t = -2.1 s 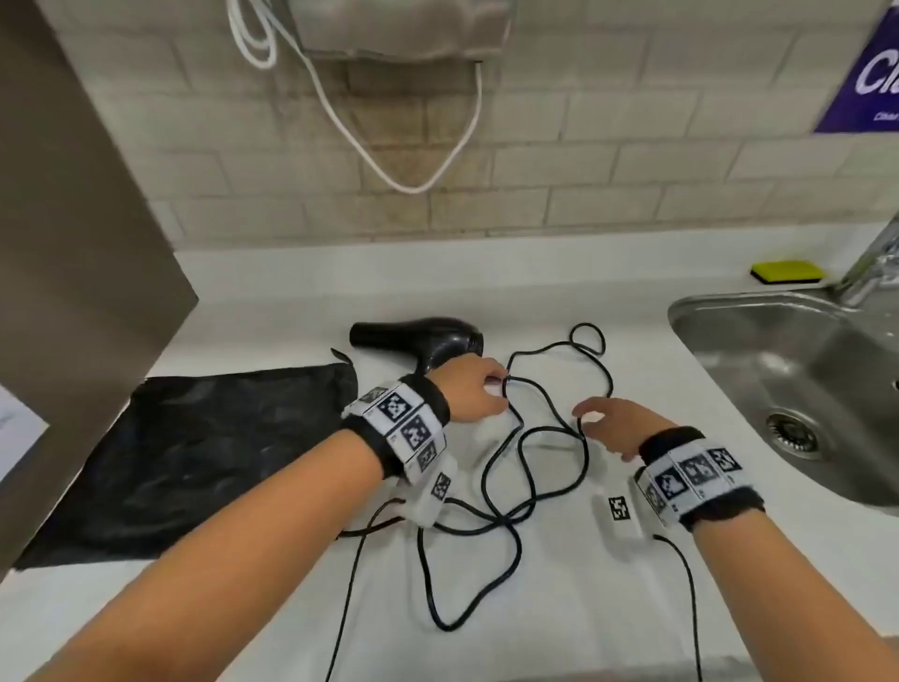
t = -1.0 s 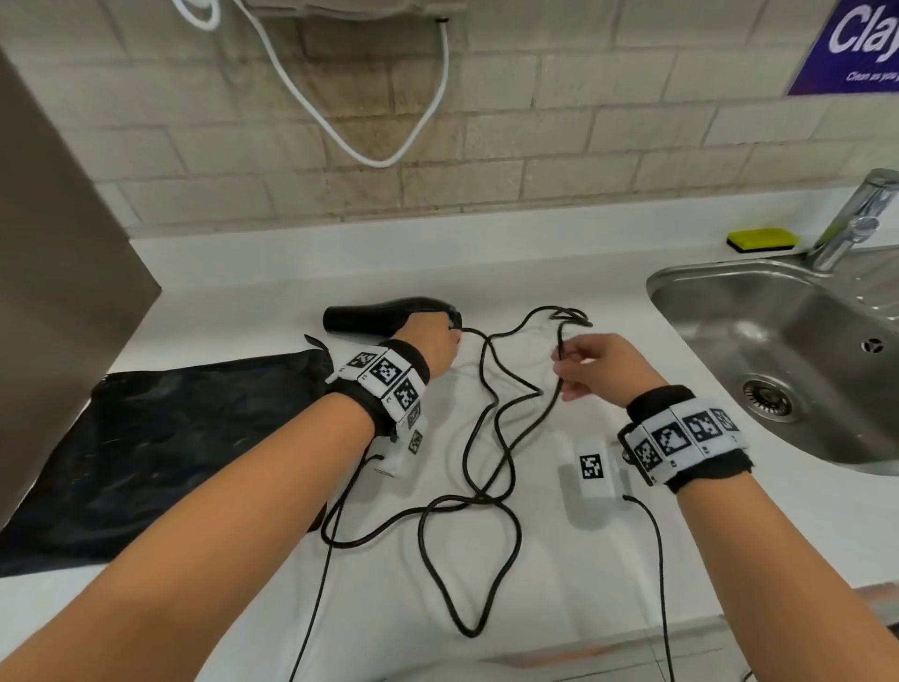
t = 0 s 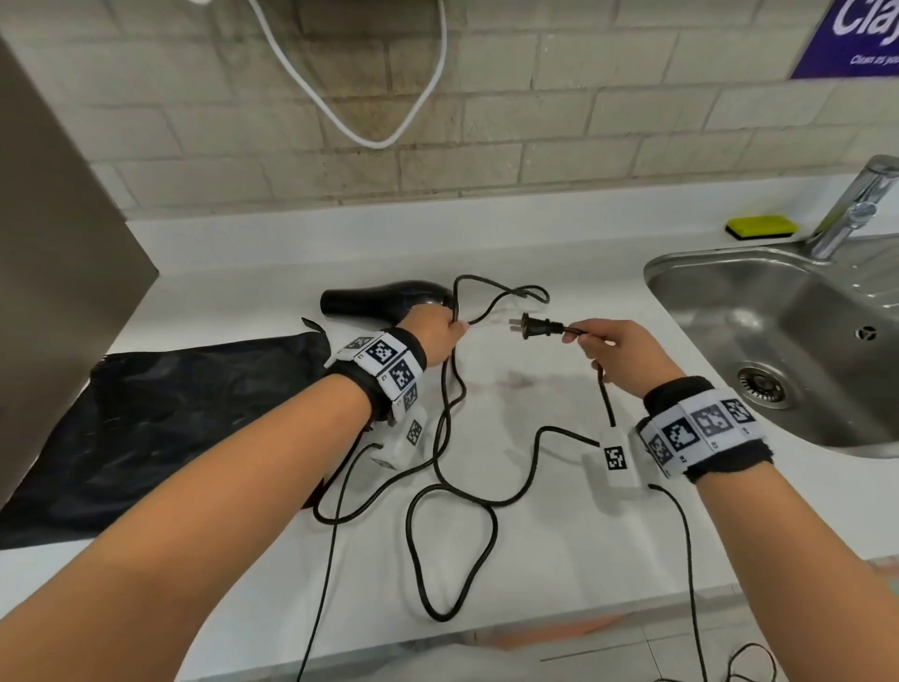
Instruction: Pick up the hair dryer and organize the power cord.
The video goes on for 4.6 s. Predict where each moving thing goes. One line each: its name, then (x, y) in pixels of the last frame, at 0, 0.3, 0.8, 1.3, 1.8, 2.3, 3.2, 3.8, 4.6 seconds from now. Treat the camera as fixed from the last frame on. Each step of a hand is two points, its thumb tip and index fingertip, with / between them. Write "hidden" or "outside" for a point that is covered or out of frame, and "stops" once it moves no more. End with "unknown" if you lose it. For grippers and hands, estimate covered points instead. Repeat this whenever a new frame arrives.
black power cord: (471, 471) (489, 437) (469, 453) (457, 461) (482, 444) (500, 382) (480, 364) (471, 361) (460, 425)
left hand: (463, 319)/(450, 331) (492, 304)/(507, 328) (479, 383)/(485, 411) (453, 364)/(449, 395) (462, 377)/(462, 378) (436, 247)/(442, 253) (442, 269)/(464, 272) (452, 338)/(452, 342) (354, 408)/(397, 380)
right hand: (583, 332)/(562, 340) (543, 324)/(533, 309) (515, 292)/(520, 278) (468, 390)/(462, 392) (474, 347)/(461, 328) (526, 412)/(527, 419) (517, 299)/(528, 285) (509, 266)/(512, 235) (446, 392)/(443, 396)

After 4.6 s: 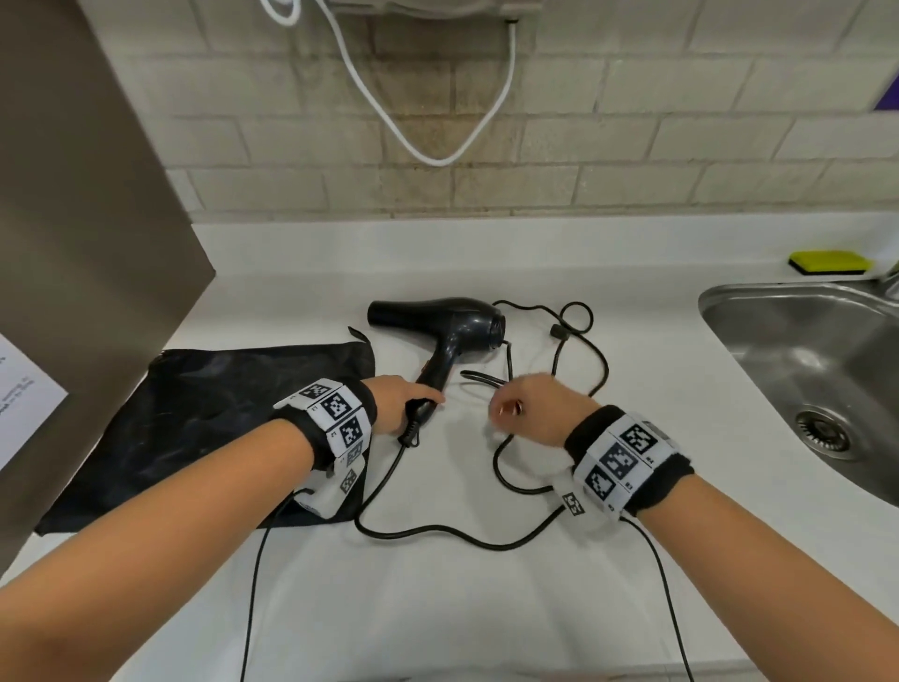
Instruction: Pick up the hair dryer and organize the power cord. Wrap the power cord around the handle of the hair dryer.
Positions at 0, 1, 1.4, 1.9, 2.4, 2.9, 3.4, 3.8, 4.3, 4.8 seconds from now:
black hair dryer: (449, 323) (440, 346) (484, 353) (465, 365) (453, 382) (454, 367) (474, 346) (478, 355) (459, 349) (455, 323)
black power cord: (506, 450) (516, 398) (529, 386) (562, 288) (543, 289) (524, 280) (504, 292) (515, 323) (497, 329) (499, 303)
left hand: (397, 422)/(440, 397) (426, 427)/(454, 397) (466, 339)/(477, 317) (483, 284)/(492, 278) (477, 293)/(479, 297) (497, 235)/(509, 261) (457, 192)/(489, 190) (442, 179)/(468, 159) (457, 188)/(476, 163) (489, 184)/(526, 264)
right hand: (494, 415)/(489, 419) (530, 395)/(524, 398) (534, 356)/(534, 353) (476, 338)/(478, 294) (465, 348)/(459, 322) (457, 350)/(448, 324) (500, 327)/(503, 318) (530, 352)/(506, 337) (500, 310)/(470, 299) (486, 211)/(486, 221)

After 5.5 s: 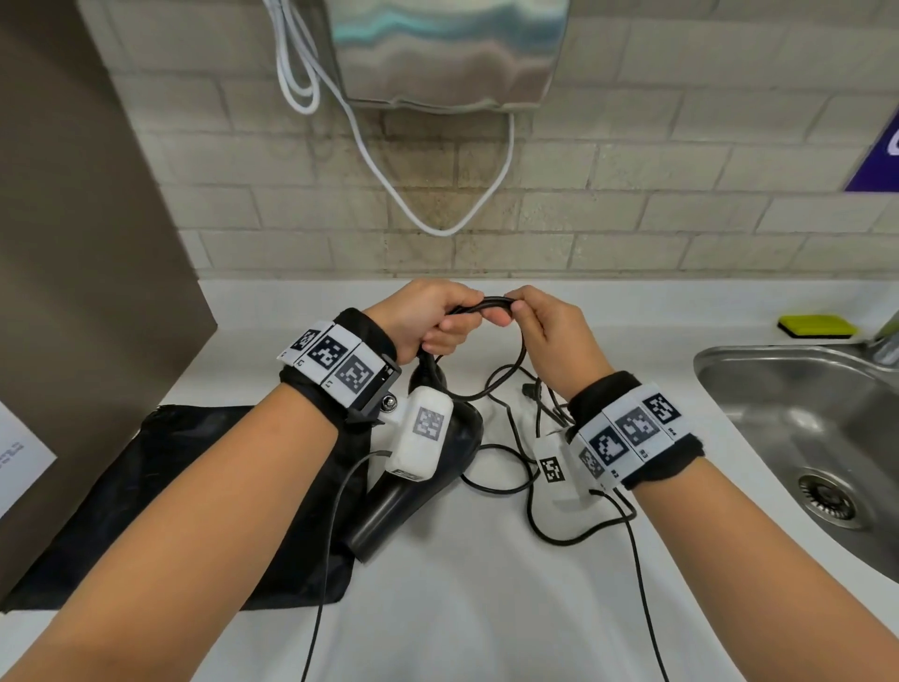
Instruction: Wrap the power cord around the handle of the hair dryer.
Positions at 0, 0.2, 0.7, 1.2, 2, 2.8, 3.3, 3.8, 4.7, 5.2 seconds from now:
black hair dryer: (458, 442) (458, 441) (462, 444) (459, 445) (461, 444) (449, 454) (447, 481) (452, 459) (459, 450) (454, 449)
black power cord: (506, 377) (505, 378) (507, 382) (504, 378) (510, 363) (500, 474) (503, 342) (500, 380) (499, 373) (489, 373)
left hand: (474, 296)/(503, 327) (485, 271)/(506, 326) (496, 288)/(509, 322) (482, 290)/(520, 315) (482, 272)/(526, 299) (487, 266)/(501, 289) (479, 244)/(478, 337) (495, 280)/(511, 332) (506, 308)/(490, 333) (482, 280)/(524, 312)
right hand: (515, 298)/(500, 309) (519, 292)/(504, 305) (530, 274)/(515, 292) (527, 300)/(509, 316) (550, 300)/(534, 342) (477, 383)/(469, 375) (458, 310)/(485, 282) (504, 293)/(509, 334) (495, 252)/(499, 313) (511, 297)/(505, 321)

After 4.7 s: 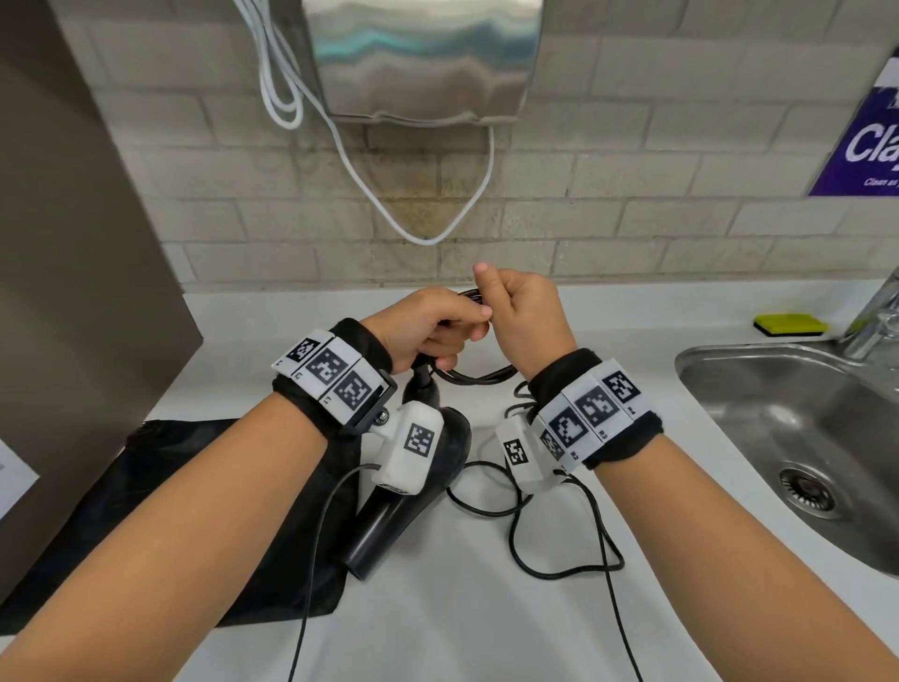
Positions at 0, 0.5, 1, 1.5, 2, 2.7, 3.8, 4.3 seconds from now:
black power cord: (485, 377) (475, 377) (479, 347) (454, 339) (476, 332) (505, 506) (477, 378) (469, 381)
left hand: (489, 313)/(474, 338) (465, 287)/(507, 317) (439, 278)/(481, 301) (413, 263)/(463, 282) (426, 273)/(457, 284) (477, 272)/(498, 310) (459, 295)/(473, 329) (447, 284)/(460, 329)
right hand: (477, 260)/(483, 319) (495, 303)/(489, 326) (477, 370)/(477, 388) (462, 383)/(454, 356) (511, 358)/(514, 376) (451, 368)/(453, 366) (482, 290)/(482, 326) (476, 305)/(449, 298)

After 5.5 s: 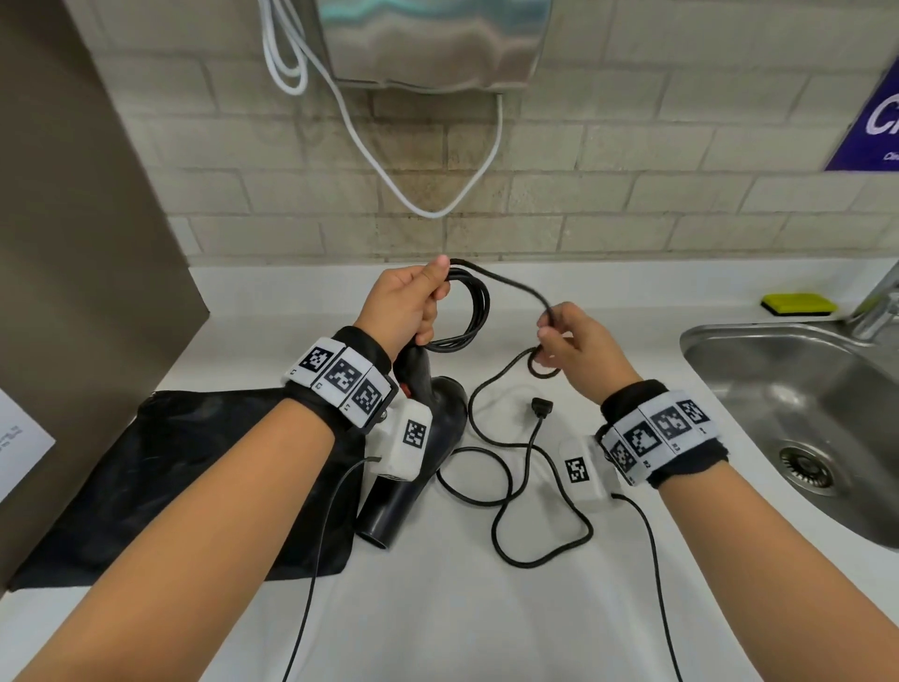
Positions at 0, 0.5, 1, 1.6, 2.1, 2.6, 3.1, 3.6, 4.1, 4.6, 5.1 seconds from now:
black hair dryer: (441, 425) (448, 425) (453, 426) (448, 429) (450, 430) (426, 503) (450, 418) (429, 425) stops
black power cord: (499, 368) (521, 390) (521, 374) (528, 364) (495, 335) (490, 353) (491, 359) (482, 321) (466, 313) (459, 338) (476, 319)
left hand: (444, 254)/(435, 298) (463, 260)/(452, 305) (471, 260)/(462, 308) (453, 252)/(455, 299) (465, 256)/(465, 305) (494, 265)/(491, 314) (502, 287)/(486, 331) (432, 259)/(438, 306) (400, 251)/(419, 290) (419, 253)/(434, 296) (412, 254)/(421, 299)
right hand: (541, 327)/(537, 327) (567, 402)/(581, 380) (526, 433)/(546, 409) (556, 392)/(551, 383) (540, 326)/(530, 335) (517, 313)/(504, 301) (514, 316)/(485, 301) (549, 322)/(549, 343) (583, 379)/(583, 390) (459, 345)/(429, 314) (553, 337)/(540, 330)

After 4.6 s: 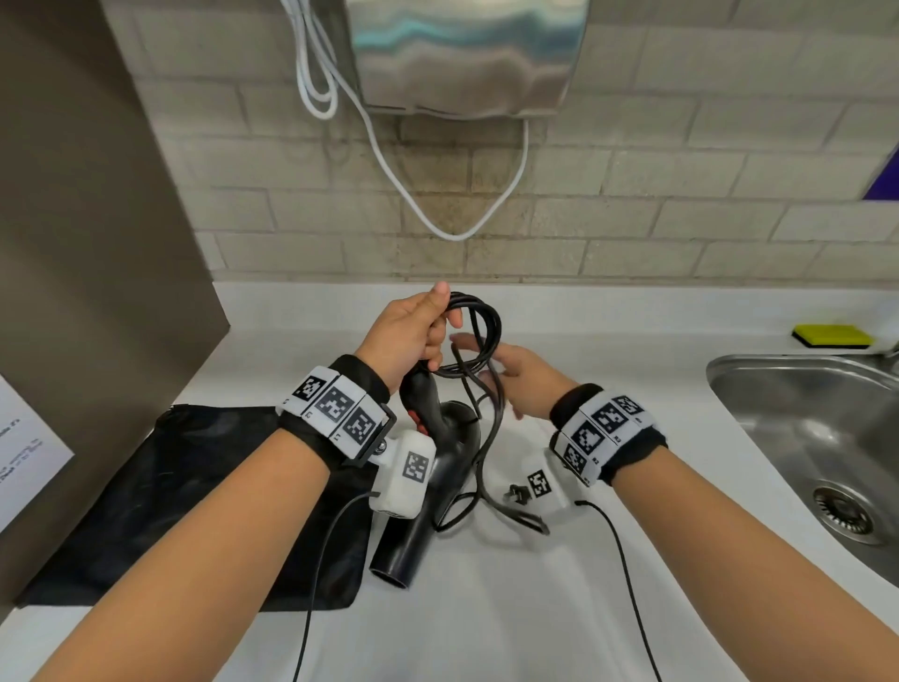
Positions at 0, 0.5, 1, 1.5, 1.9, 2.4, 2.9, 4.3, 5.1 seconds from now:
black power cord: (480, 366) (497, 346) (490, 354) (485, 359) (489, 349) (485, 347) (493, 343) (482, 359) (485, 374)
left hand: (443, 279)/(456, 323) (436, 280)/(443, 326) (436, 279)/(447, 323) (442, 279)/(454, 325) (429, 278)/(442, 322) (435, 277)/(449, 322) (430, 276)/(446, 323) (464, 288)/(456, 325) (485, 320)/(482, 339)
right hand: (479, 372)/(450, 339) (575, 365)/(562, 357) (500, 377)/(495, 330) (469, 366)/(458, 352) (567, 399)/(563, 412) (476, 378)/(458, 349) (565, 375)/(554, 378) (488, 333)/(485, 326) (496, 332)/(461, 307)

